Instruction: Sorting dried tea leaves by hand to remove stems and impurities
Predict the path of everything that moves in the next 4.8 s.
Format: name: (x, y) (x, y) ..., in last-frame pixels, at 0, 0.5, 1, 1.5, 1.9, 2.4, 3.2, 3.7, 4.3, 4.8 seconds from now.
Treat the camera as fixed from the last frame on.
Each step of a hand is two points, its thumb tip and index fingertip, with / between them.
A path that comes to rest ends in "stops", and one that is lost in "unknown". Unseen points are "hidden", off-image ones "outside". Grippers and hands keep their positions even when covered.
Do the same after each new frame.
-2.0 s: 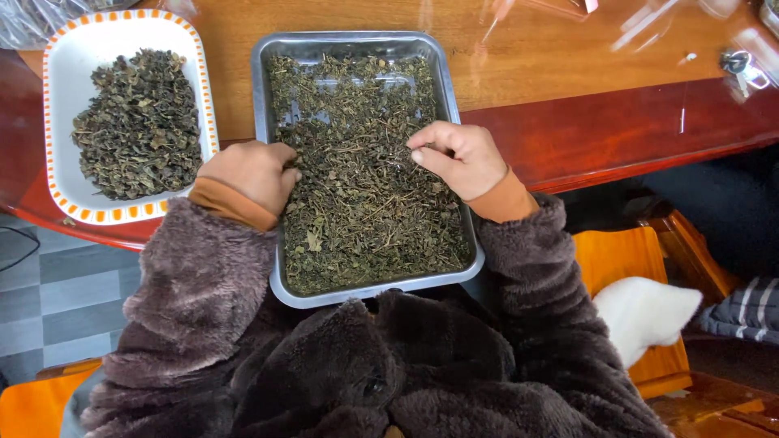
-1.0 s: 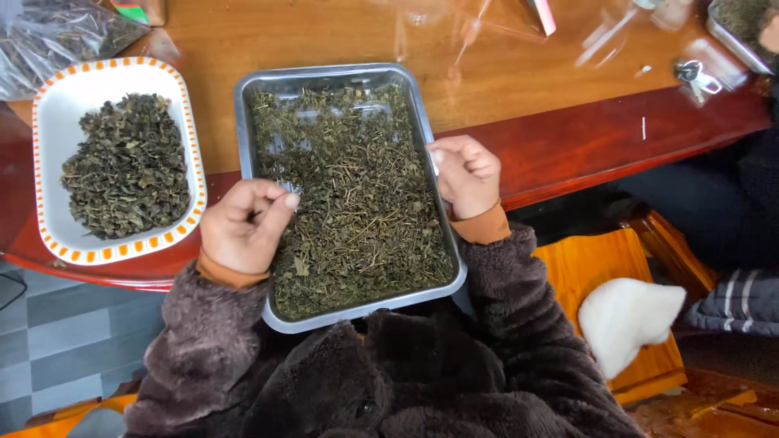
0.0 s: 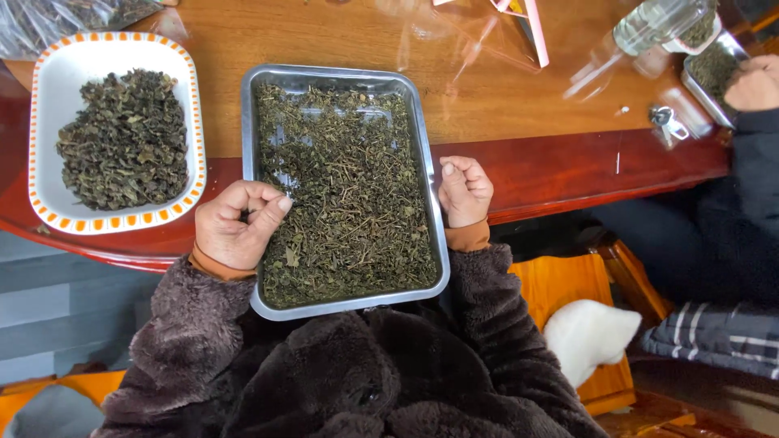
left hand: (288, 197)/(282, 199) (287, 196)/(280, 197) (290, 197)/(285, 199) (324, 158)/(329, 157) (329, 157)/(335, 146) (332, 169)/(336, 159) (324, 153)/(327, 146) (316, 125)/(314, 118) stops
right hand: (448, 165)/(444, 161) (449, 165)/(444, 160) (445, 164)/(441, 160) (395, 142)/(388, 142) (383, 150)/(383, 152) (377, 137)/(378, 144) (401, 126)/(397, 130) (382, 149)/(377, 145) (389, 134)/(383, 140) (370, 158)/(359, 154)

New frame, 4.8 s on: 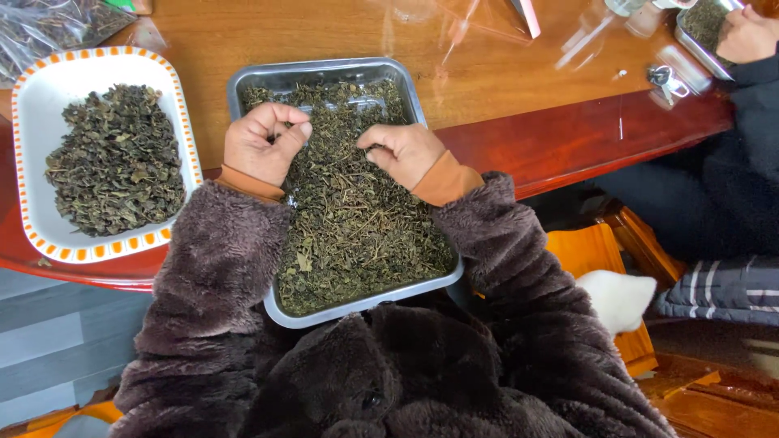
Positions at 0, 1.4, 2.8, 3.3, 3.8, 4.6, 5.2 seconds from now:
left hand: (308, 122)/(306, 115) (319, 125)/(314, 119) (332, 177)/(332, 171) (332, 179)/(331, 177) (333, 183)/(330, 184) (332, 172)/(332, 169) (333, 178)/(334, 168)
right hand: (372, 150)/(360, 147) (368, 137)/(365, 136) (358, 148)/(358, 149) (371, 147)/(366, 140) (354, 171)/(347, 165) (356, 161)/(360, 160) (364, 147)/(363, 152)

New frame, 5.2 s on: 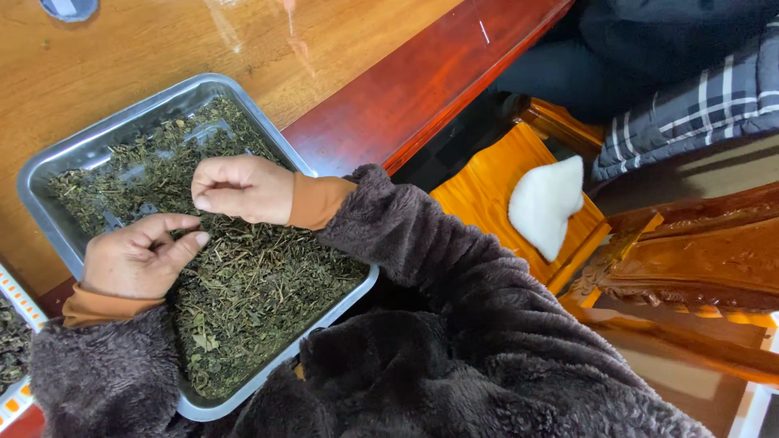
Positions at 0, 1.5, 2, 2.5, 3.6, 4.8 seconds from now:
left hand: (201, 238)/(199, 226) (169, 216)/(165, 211) (176, 221)/(171, 214) (174, 225)/(175, 217) (107, 234)/(130, 218) outside
right hand: (201, 202)/(204, 206) (234, 246)/(222, 246) (206, 230)/(210, 219) (200, 178)/(189, 178) (216, 191)/(203, 191) (145, 148)/(159, 142)

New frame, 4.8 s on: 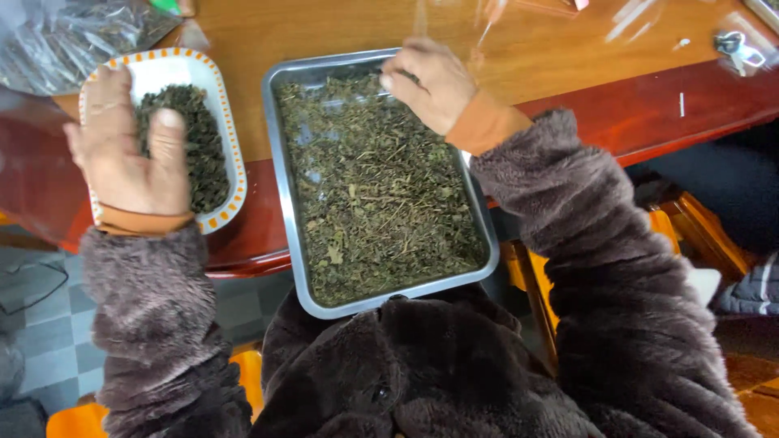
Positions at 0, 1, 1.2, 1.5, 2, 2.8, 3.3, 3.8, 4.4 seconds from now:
left hand: (176, 120)/(126, 73) (332, 102)/(338, 86) (334, 103)/(345, 92) (343, 111)/(349, 105) (341, 114)/(350, 112) (343, 117)/(349, 115) (342, 114)/(353, 112) (342, 115)/(352, 112) (348, 117)/(355, 116)
right hand: (384, 79)/(385, 81) (433, 138)/(424, 131) (420, 136)/(419, 137) (420, 122)/(420, 123) (422, 107)/(417, 106) (438, 135)/(434, 141) (409, 144)/(403, 143) (362, 169)/(358, 161) (386, 128)/(383, 134)

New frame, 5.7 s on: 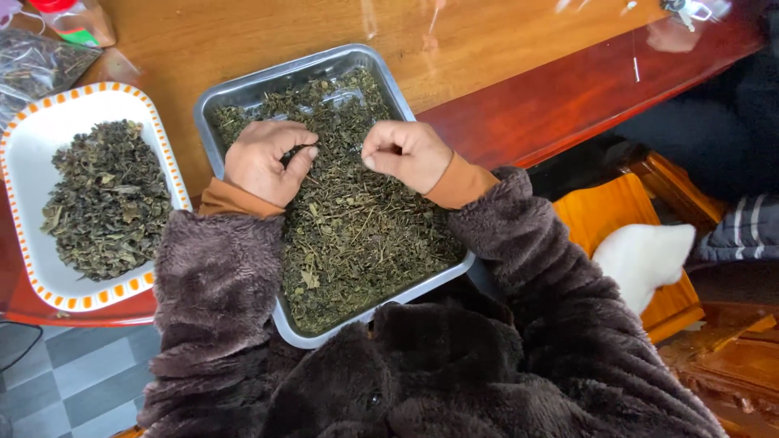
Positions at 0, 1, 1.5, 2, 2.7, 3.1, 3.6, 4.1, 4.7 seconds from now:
small bunch of dried tea leaves: hidden hidden (379, 151) (383, 144) (385, 142) (386, 140) (423, 160) hidden hidden
left hand: (312, 149)/(318, 143) (318, 170)/(315, 158) (317, 158)/(318, 157) (309, 144)/(315, 146) (260, 113)/(267, 96) (260, 114)/(268, 99) (233, 162)/(245, 143) (256, 181)/(251, 162) (259, 179)/(257, 163)
right hand: (360, 165)/(362, 163) (346, 130)/(341, 130) (356, 128)/(356, 135) (372, 121)/(362, 130) (320, 150)/(328, 149) (362, 113)/(372, 127) (411, 146)/(411, 143) (381, 175)/(380, 168) (391, 153)/(398, 158)

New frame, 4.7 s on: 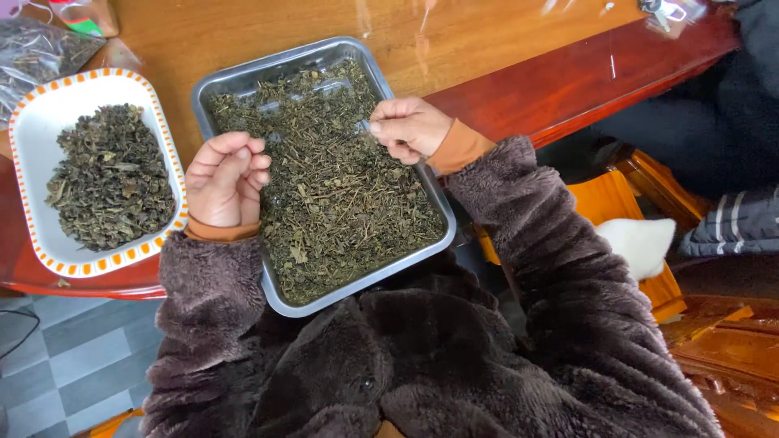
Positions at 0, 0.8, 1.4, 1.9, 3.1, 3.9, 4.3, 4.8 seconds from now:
left hand: (246, 151)/(244, 136) (245, 152)/(243, 137) (247, 150)/(246, 135) (258, 150)/(257, 135) (286, 155)/(287, 146) (290, 160)/(292, 154) stops
right hand: (370, 127)/(376, 132) (398, 147)/(403, 141) (353, 149)/(349, 148) (333, 150)/(334, 147) (362, 185)/(368, 179) (358, 161)/(356, 163) (341, 152)/(343, 160) (340, 169)/(343, 168)

